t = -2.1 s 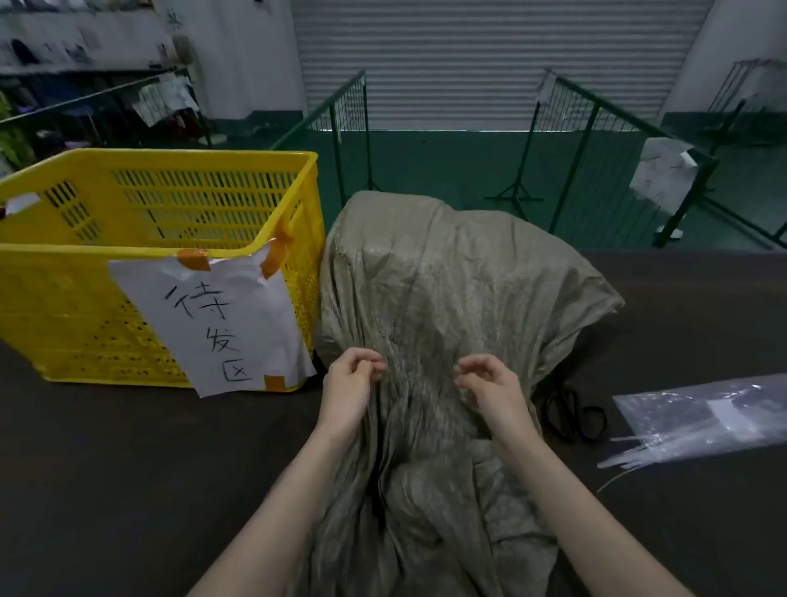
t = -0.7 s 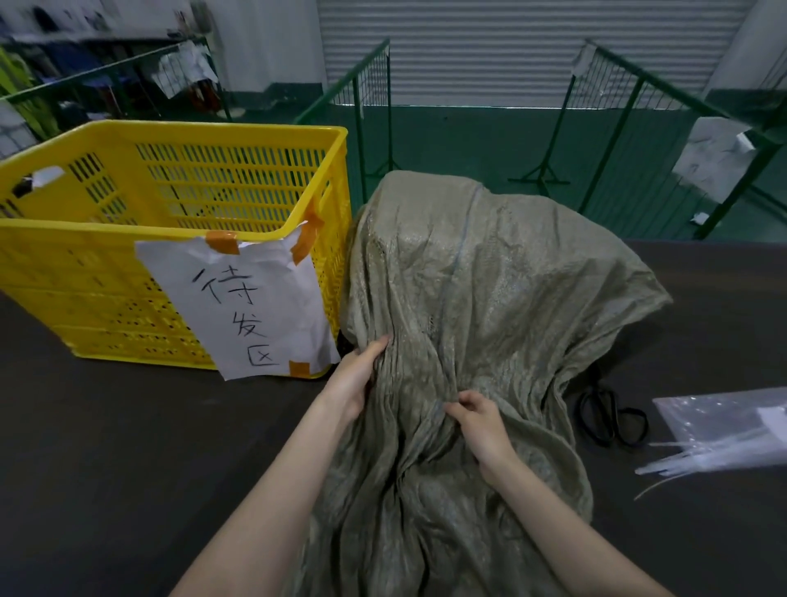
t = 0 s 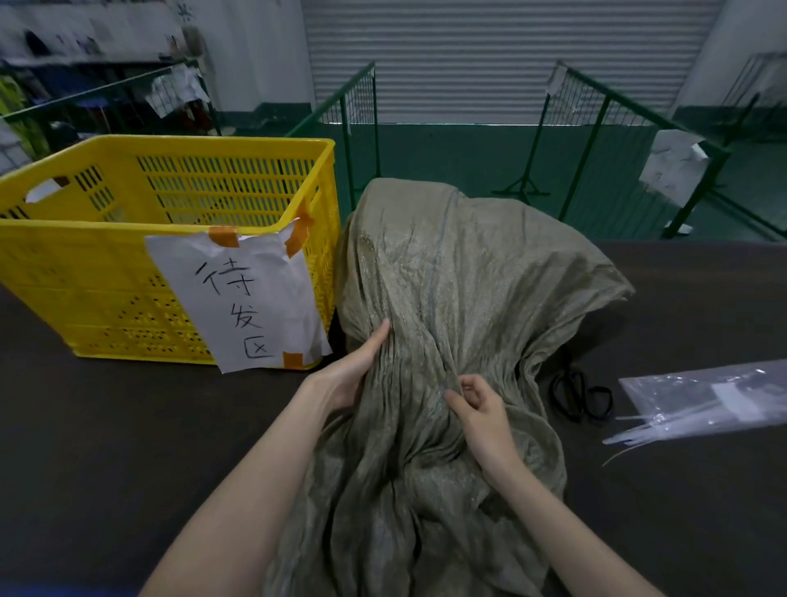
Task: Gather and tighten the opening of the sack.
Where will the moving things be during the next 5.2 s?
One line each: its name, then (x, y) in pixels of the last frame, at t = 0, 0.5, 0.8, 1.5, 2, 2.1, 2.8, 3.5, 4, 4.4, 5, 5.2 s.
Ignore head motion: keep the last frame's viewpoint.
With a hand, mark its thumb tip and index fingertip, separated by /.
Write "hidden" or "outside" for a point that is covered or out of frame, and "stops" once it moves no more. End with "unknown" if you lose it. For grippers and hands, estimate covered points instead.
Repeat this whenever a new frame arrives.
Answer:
gray-green woven sack: (437, 363) (443, 364) (446, 364) (442, 365) (453, 356) (453, 355) (462, 351) (469, 353) stops
left hand: (392, 318)/(413, 356) (443, 320)/(442, 344) (435, 359)/(434, 360) (428, 368)/(434, 376) (456, 334)/(469, 368) (461, 341)/(472, 368) (457, 366)/(459, 365) (471, 366)/(473, 376) (479, 375)/(479, 377) (479, 363)/(482, 372) (484, 370)/(482, 374) (477, 364)/(470, 365)
right hand: (443, 393)/(446, 393) (424, 421)/(419, 418) (434, 412)/(432, 406) (448, 389)/(459, 389) (443, 390)/(436, 373) (440, 400)/(431, 379) (510, 380)/(512, 372) (489, 382)/(481, 362) (469, 412)/(454, 396) (487, 402)/(486, 400) (480, 408)/(472, 392) (522, 388)/(514, 388)

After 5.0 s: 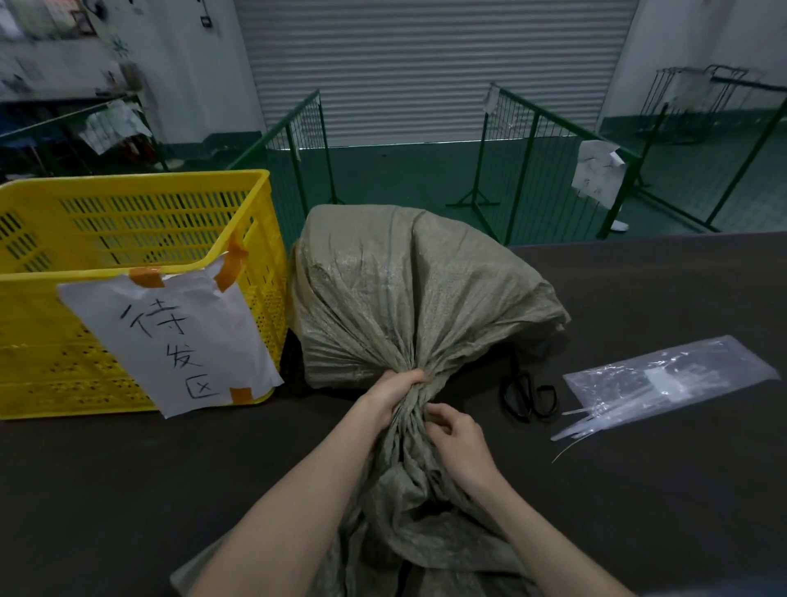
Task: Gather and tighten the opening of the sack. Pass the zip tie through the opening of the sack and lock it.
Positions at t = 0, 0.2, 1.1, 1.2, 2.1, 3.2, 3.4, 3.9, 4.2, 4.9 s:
gray-green woven sack: (416, 367) (418, 368) (403, 385) (402, 386) (398, 375) (414, 377) (409, 378) (409, 381) (407, 385) (405, 387)
left hand: (430, 382)/(430, 385) (422, 377)/(418, 377) (432, 436)/(408, 401) (434, 432)/(395, 403) (367, 345)/(381, 376) (447, 396)/(438, 400) (425, 399)/(424, 407) (424, 404)/(426, 410) (429, 407)/(429, 414) (427, 406)/(428, 406)
right hand: (426, 420)/(418, 405) (466, 395)/(458, 396) (397, 375)/(385, 361) (397, 377)/(386, 364) (394, 373)/(392, 354) (414, 358)/(405, 357) (424, 367)/(421, 359) (539, 406)/(530, 398) (565, 421)/(563, 405) (558, 426)/(550, 420)

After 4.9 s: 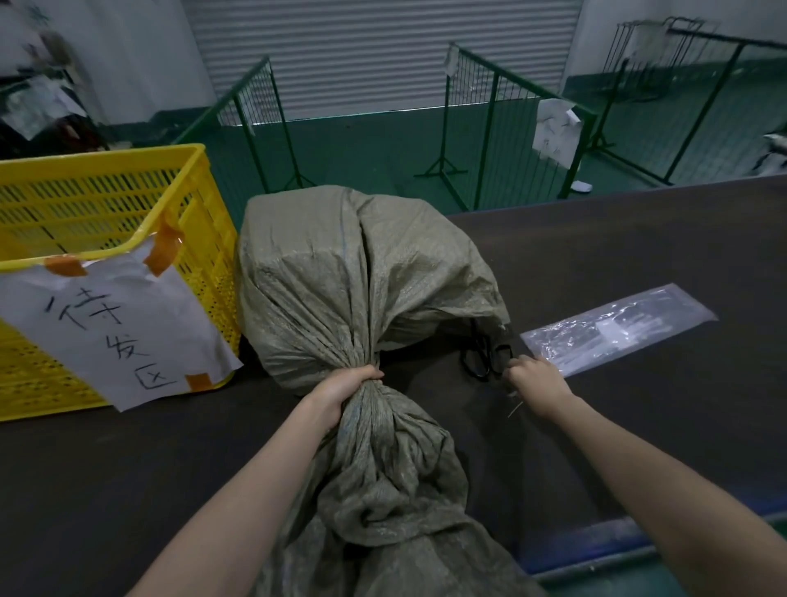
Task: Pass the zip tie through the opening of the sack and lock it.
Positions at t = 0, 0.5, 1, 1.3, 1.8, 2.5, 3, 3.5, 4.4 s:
gray-green woven sack: (364, 359) (363, 359) (363, 357) (364, 358) (360, 356) (360, 356) (354, 357) (347, 359) (347, 359)
white zip tie: hidden (517, 375) (489, 380) (492, 379) (502, 319) (502, 337) (439, 358) (405, 368) (328, 379)
left hand: (384, 375)/(386, 375) (387, 375)/(390, 380) (389, 372)/(392, 375) (393, 376)/(393, 378) (385, 375)/(385, 379) (383, 367)/(385, 369) (368, 361)/(366, 363) (304, 384)/(312, 393) (253, 376)/(260, 379)
right hand: (513, 383)/(507, 378) (444, 356)/(434, 357) (408, 367)/(408, 364) (407, 372)/(406, 367) (425, 330)/(425, 330) (443, 358)/(436, 353) (378, 370)/(386, 373) (372, 371)/(372, 372) (400, 354)/(397, 365)

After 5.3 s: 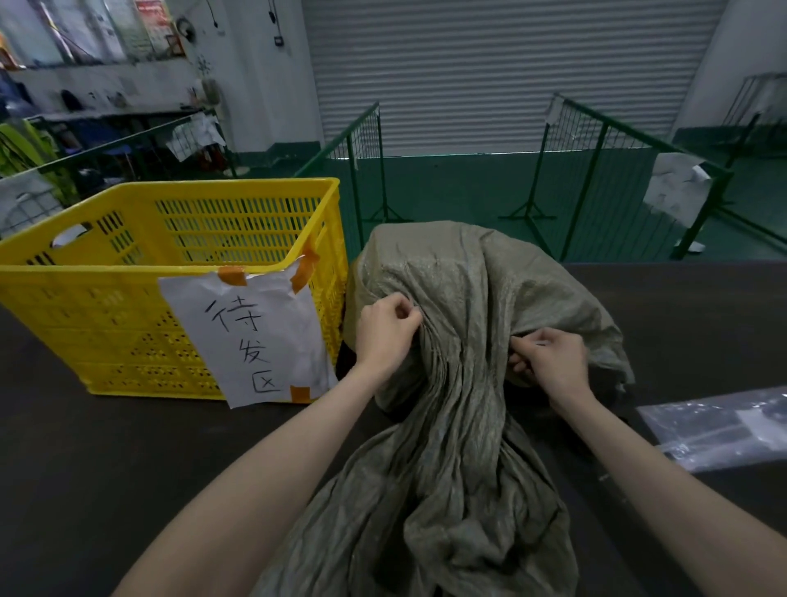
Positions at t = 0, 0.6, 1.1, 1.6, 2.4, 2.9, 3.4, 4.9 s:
gray-green woven sack: (467, 388) (472, 369) (476, 366) (475, 364) (473, 360) (476, 360) (470, 360) (472, 367)
white zip tie: (512, 345) (507, 315) (483, 314) (481, 316) (477, 317) (484, 324) (499, 322) (499, 332)
left hand: (416, 307)/(415, 322) (459, 308)/(457, 311) (468, 320)/(471, 322) (468, 321)/(472, 324) (478, 321)/(475, 318) (482, 325)/(477, 326) (467, 337)/(463, 339) (471, 353)/(470, 351)
right hand: (510, 338)/(517, 351) (496, 324)/(496, 327) (496, 312)/(491, 318) (485, 314)/(481, 320) (480, 323)/(479, 323) (488, 315)/(489, 324) (525, 305)/(532, 320) (479, 328)/(490, 357)

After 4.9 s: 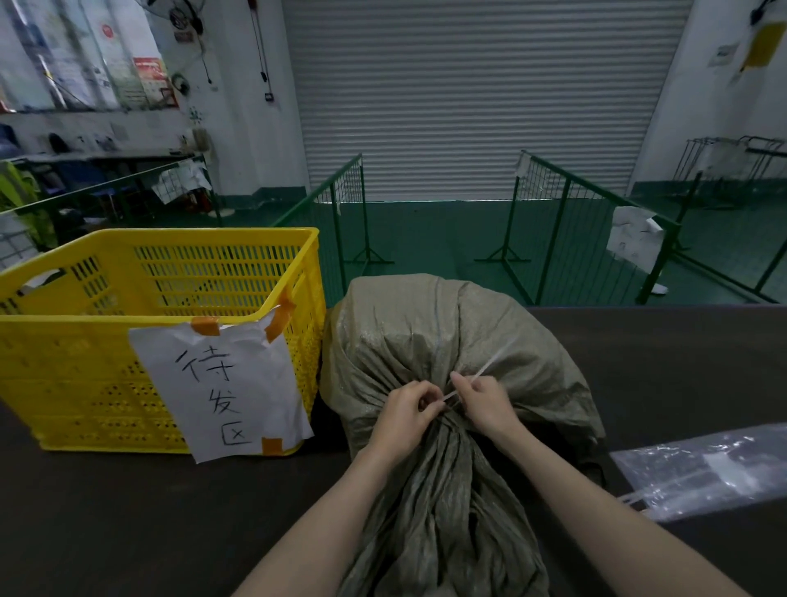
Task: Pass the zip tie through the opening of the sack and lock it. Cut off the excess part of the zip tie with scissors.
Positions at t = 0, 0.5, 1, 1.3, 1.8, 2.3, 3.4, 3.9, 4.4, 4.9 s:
white zip tie: (471, 379) (481, 380) (492, 390) (483, 361) (482, 361) (484, 361) (418, 356) (388, 363) (379, 371) (401, 371)
black scissors: (590, 471) (590, 471) (590, 471) (590, 471) (573, 471) (575, 482) (575, 468) (528, 428) (482, 449) (484, 443)
left hand: (445, 401)/(443, 398) (444, 406)/(441, 406) (441, 409)/(438, 408) (441, 408)/(437, 410) (438, 411)/(437, 411) (438, 410)/(435, 411) (432, 403)/(433, 409) (403, 380)/(406, 385) (383, 373)/(386, 378) (404, 369)/(406, 380)
right hand: (452, 375)/(463, 405) (480, 361)/(489, 396) (485, 384)/(486, 413) (523, 426)/(523, 437) (567, 486)/(574, 473) (576, 491)/(590, 477) (536, 439)/(560, 447) (491, 415)/(496, 420) (468, 457)/(506, 445) (484, 454)/(508, 430)

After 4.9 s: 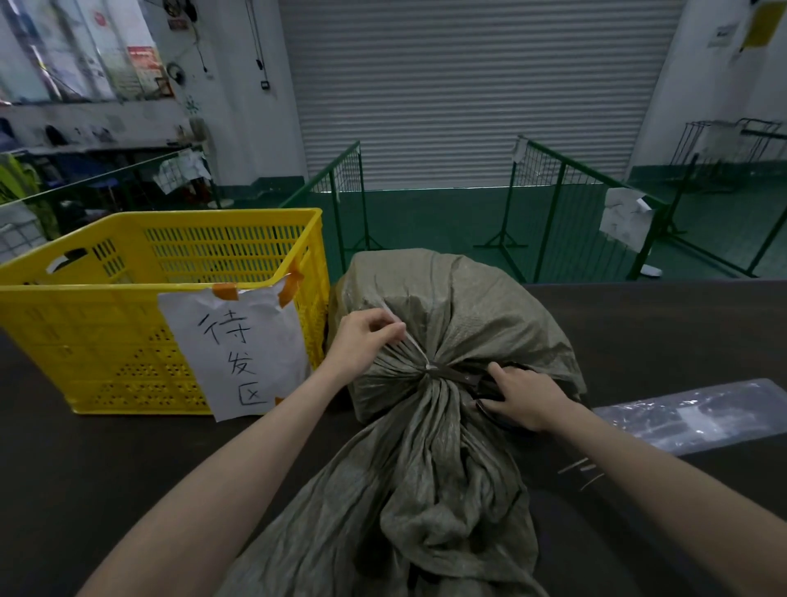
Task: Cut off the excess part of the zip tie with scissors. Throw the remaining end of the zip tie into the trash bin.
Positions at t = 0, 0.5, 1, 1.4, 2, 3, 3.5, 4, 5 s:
white zip tie: (400, 327) (415, 322) (408, 318) (397, 324) (373, 324) (398, 365) (407, 360) (409, 358) (246, 564)
black scissors: (471, 380) (469, 377) (465, 381) (464, 386) (480, 392) (541, 441) (552, 423) (567, 433) (567, 433)
left hand: (402, 326)/(404, 335) (418, 319)/(419, 328) (410, 317)/(411, 326) (398, 321)/(400, 327) (362, 315)/(370, 322) (385, 351)/(392, 357) (396, 347)/(402, 353) (396, 345)/(402, 351) (219, 544)/(223, 553)
right hand: (474, 402)/(496, 382) (469, 397)/(493, 380) (468, 398)/(492, 383) (466, 398)/(491, 389) (481, 404)/(504, 396) (543, 439)/(562, 443) (563, 432)/(568, 423) (506, 398)/(498, 396) (311, 596)/outside

